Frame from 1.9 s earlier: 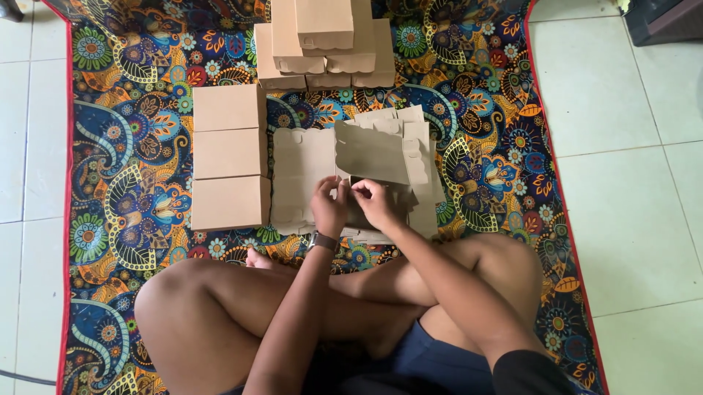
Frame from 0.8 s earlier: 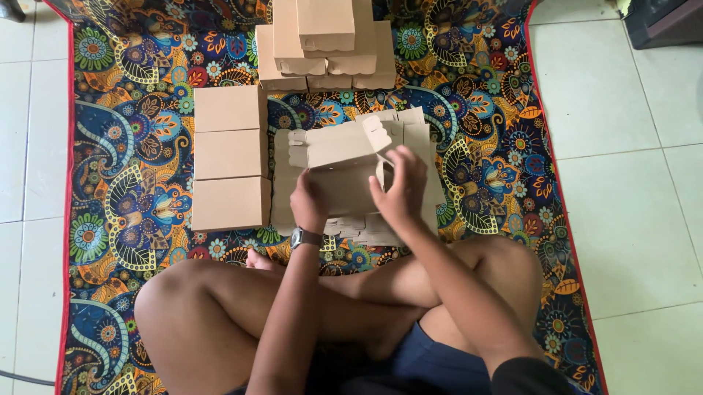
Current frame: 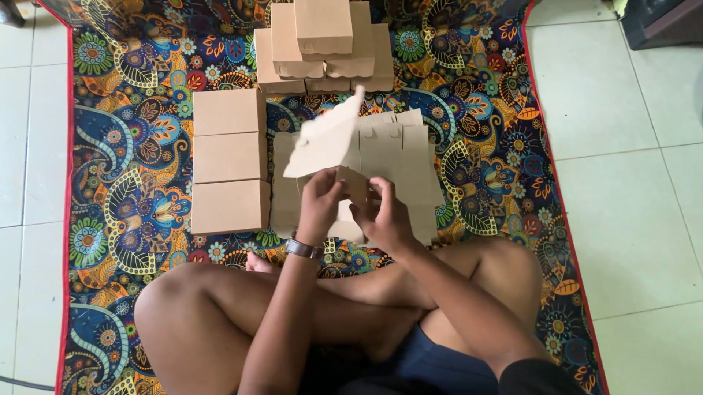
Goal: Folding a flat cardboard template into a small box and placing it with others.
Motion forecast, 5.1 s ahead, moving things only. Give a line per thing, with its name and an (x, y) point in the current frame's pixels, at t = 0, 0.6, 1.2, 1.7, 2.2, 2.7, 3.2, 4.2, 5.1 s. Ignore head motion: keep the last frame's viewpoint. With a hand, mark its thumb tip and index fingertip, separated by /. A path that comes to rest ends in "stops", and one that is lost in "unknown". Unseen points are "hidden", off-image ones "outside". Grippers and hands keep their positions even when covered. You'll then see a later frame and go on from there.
brown cardboard box with scalloped lid: (333, 167) (329, 177) (336, 179) (332, 183) (332, 184) (346, 188) (379, 200) (384, 197) (386, 195)
left hand: (345, 181)/(345, 173) (332, 182)/(336, 171) (358, 192)/(363, 181) (357, 190)/(356, 183) (357, 197)/(361, 185) (298, 163)/(298, 168) (358, 189)/(365, 180) (365, 185)/(368, 181) (372, 190)/(372, 177)
right hand: (353, 209)/(372, 182) (357, 204)/(363, 199) (370, 187)/(371, 195) (365, 186)/(363, 191) (357, 190)/(369, 181) (373, 197)/(382, 170) (381, 174)/(377, 185) (377, 184)/(376, 186) (372, 185)/(381, 189)

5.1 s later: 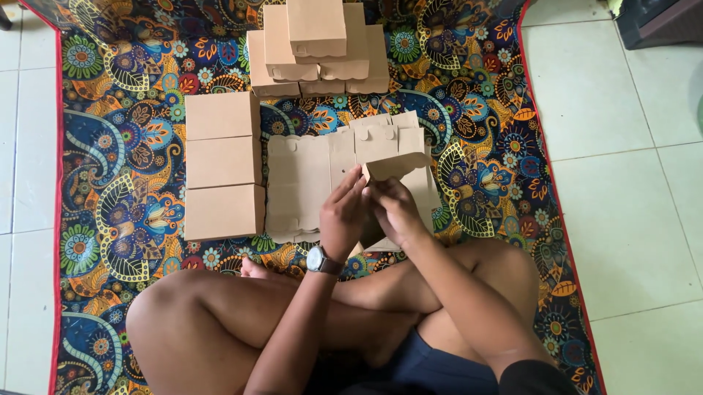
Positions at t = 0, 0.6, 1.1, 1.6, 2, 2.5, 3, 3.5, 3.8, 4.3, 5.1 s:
brown cardboard box with scalloped lid: (381, 195) (382, 205) (350, 194) (333, 195) (331, 193) (340, 197) (343, 197) (348, 200) (353, 202) (360, 190) (356, 195)
left hand: (367, 190)/(366, 178) (367, 194)/(354, 173) (320, 175)/(301, 163) (354, 189)/(351, 191) (359, 189)/(360, 188) (357, 193)/(359, 186) (359, 192)/(355, 187) (366, 192)/(361, 187) (357, 189)/(355, 187) (319, 189)/(315, 151) (312, 199)/(324, 187)
right hand: (367, 186)/(376, 189) (364, 189)/(371, 191) (394, 168)/(394, 167) (368, 189)/(367, 192) (370, 183)/(372, 187) (370, 186)/(372, 189) (364, 187)/(365, 188) (360, 192)/(375, 174) (372, 205)/(375, 167) (398, 179)/(394, 147) (404, 195)/(384, 184)

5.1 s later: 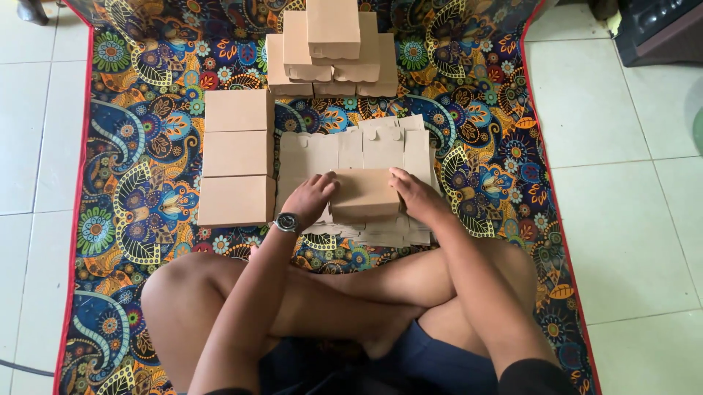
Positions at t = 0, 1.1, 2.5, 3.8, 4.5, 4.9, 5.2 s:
brown cardboard box with scalloped lid: (364, 194) (299, 119) (215, 115) (224, 120) stops
flat die-cut cardboard box template: (354, 179) (354, 179) (354, 179) (354, 187) (352, 176) (398, 179) (391, 175)
left hand: (321, 196)/(334, 185) (267, 135)/(266, 117) (185, 134)/(176, 116) (343, 232)/(342, 218) (387, 262)/(386, 257) (367, 230)/(361, 203) (340, 180)/(356, 184)
right hand: (410, 196)/(391, 185) (344, 138)/(345, 128) (266, 129)/(265, 123) (384, 241)/(379, 217) (396, 195)/(400, 198) (441, 168)/(444, 168) (367, 200)/(368, 189)

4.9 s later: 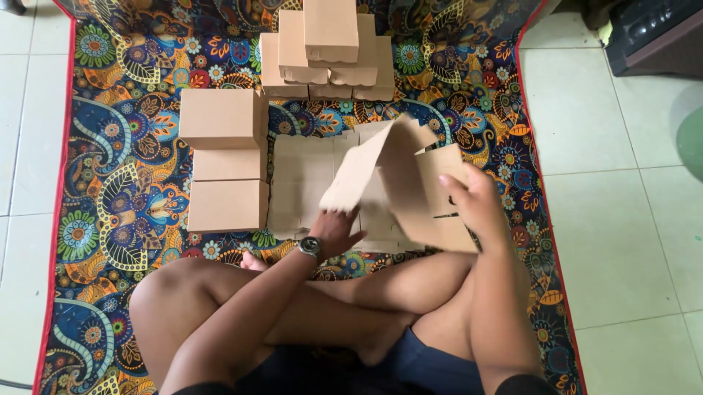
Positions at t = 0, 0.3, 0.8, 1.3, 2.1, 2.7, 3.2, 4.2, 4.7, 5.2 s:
flat die-cut cardboard box template: (395, 184) (389, 180) (354, 174) (350, 175) stops
left hand: (363, 234)/(357, 207) (337, 183)/(353, 188) (311, 201)/(307, 191) (343, 218)/(340, 209) (334, 236)/(340, 210) (348, 236)/(361, 213) (358, 239)/(362, 212) (356, 221)/(356, 197) (337, 239)/(340, 204) (336, 242)/(329, 212)
right hand: (441, 175)/(443, 175) (366, 206)/(367, 194) (391, 210)/(408, 197) (375, 224)/(375, 199) (376, 236)/(364, 220) (372, 240)/(371, 218) (390, 208)/(382, 185) (359, 227)/(366, 211) (349, 241)/(356, 213) (357, 235)/(353, 212)

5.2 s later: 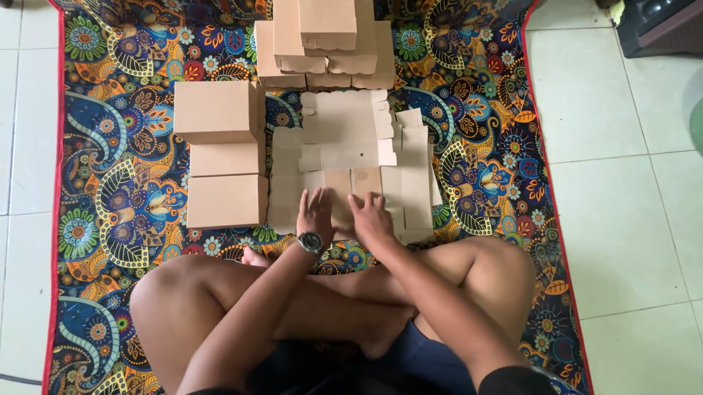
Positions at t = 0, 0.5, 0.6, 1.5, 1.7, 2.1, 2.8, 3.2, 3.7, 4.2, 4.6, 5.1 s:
flat die-cut cardboard box template: (349, 166) (351, 168) (351, 168) (355, 182) (355, 181) (353, 181) (353, 202) (351, 204) (350, 208) (347, 206) (351, 205) (343, 179)
left hand: (336, 229)/(328, 199) (332, 264)/(332, 241) (336, 261)/(333, 245) (325, 191)/(316, 175) (345, 194)/(341, 186) (352, 214)/(335, 180) (313, 175)/(299, 184) (325, 182)/(331, 173) (327, 188)/(329, 165) (327, 173)/(310, 148) (336, 165)/(327, 146) (304, 144)/(296, 123)
right hand: (357, 222)/(353, 198) (347, 228)/(355, 198) (348, 226)/(354, 198) (371, 199)/(376, 177) (354, 202)/(371, 181) (363, 209)/(371, 193) (394, 183)/(402, 181) (379, 184)/(369, 166) (379, 185)/(371, 170) (374, 184)/(374, 173) (371, 185)/(373, 170) (390, 155)/(395, 132)

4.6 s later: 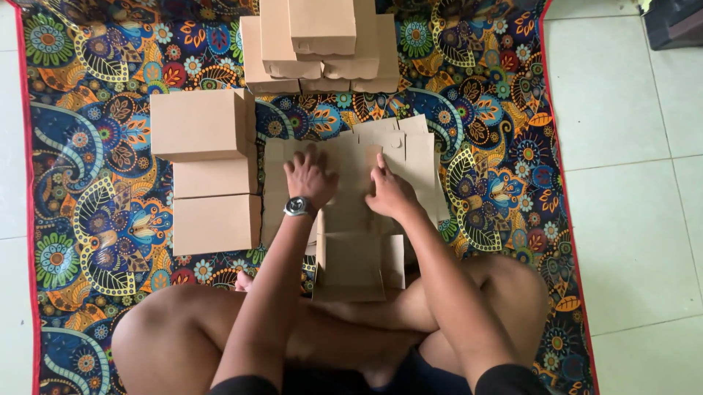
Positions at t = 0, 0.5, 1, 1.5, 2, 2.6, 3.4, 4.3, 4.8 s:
flat die-cut cardboard box template: (350, 221) (342, 196) (340, 198) (340, 191) (341, 182) (339, 186) (339, 183) (337, 181) (345, 183)
left hand: (334, 177)/(325, 156) (299, 158)/(291, 136) (331, 275)/(320, 248) (328, 266)/(318, 247) (319, 226)/(316, 222) (313, 231)/(313, 212) (299, 234)/(297, 208) (299, 226)/(304, 208) (322, 236)/(327, 204)
right hand: (372, 200)/(375, 183) (392, 170)/(398, 145) (369, 265)/(364, 267) (365, 257)/(360, 251) (371, 229)/(365, 219) (365, 245)/(364, 225) (367, 244)/(364, 229) (353, 241)/(357, 214) (358, 238)/(357, 207)

